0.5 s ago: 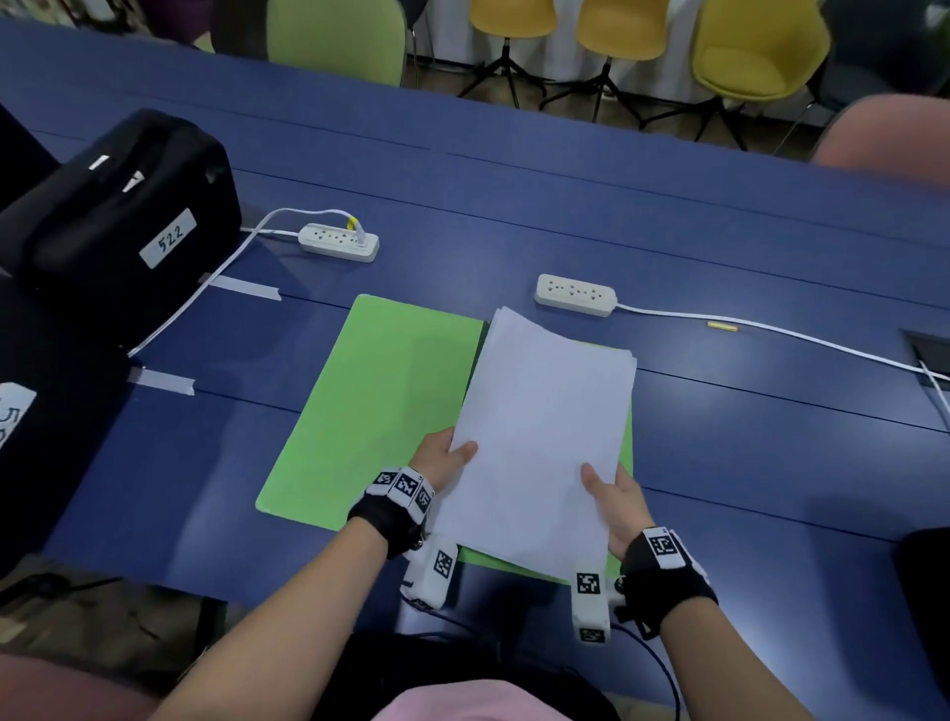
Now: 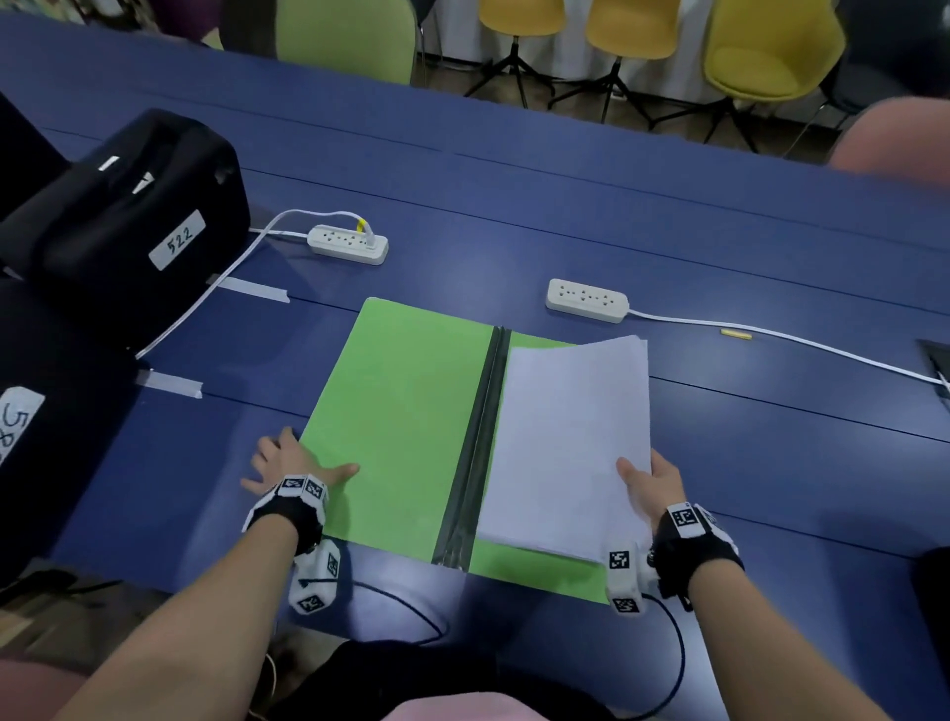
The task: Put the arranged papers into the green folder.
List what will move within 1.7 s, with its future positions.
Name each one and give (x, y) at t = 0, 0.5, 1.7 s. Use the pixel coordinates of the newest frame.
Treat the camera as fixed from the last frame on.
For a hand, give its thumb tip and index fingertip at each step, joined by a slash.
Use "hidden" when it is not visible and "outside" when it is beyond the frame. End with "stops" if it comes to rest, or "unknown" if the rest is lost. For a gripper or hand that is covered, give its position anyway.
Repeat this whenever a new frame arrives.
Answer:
green folder: (469, 440) (466, 435) (581, 477)
left hand: (361, 471)/(292, 442) (326, 434)/(314, 423) (496, 488)/(485, 483)
right hand: (622, 461)/(620, 447) (618, 466)/(621, 454) (654, 514)/(656, 512)

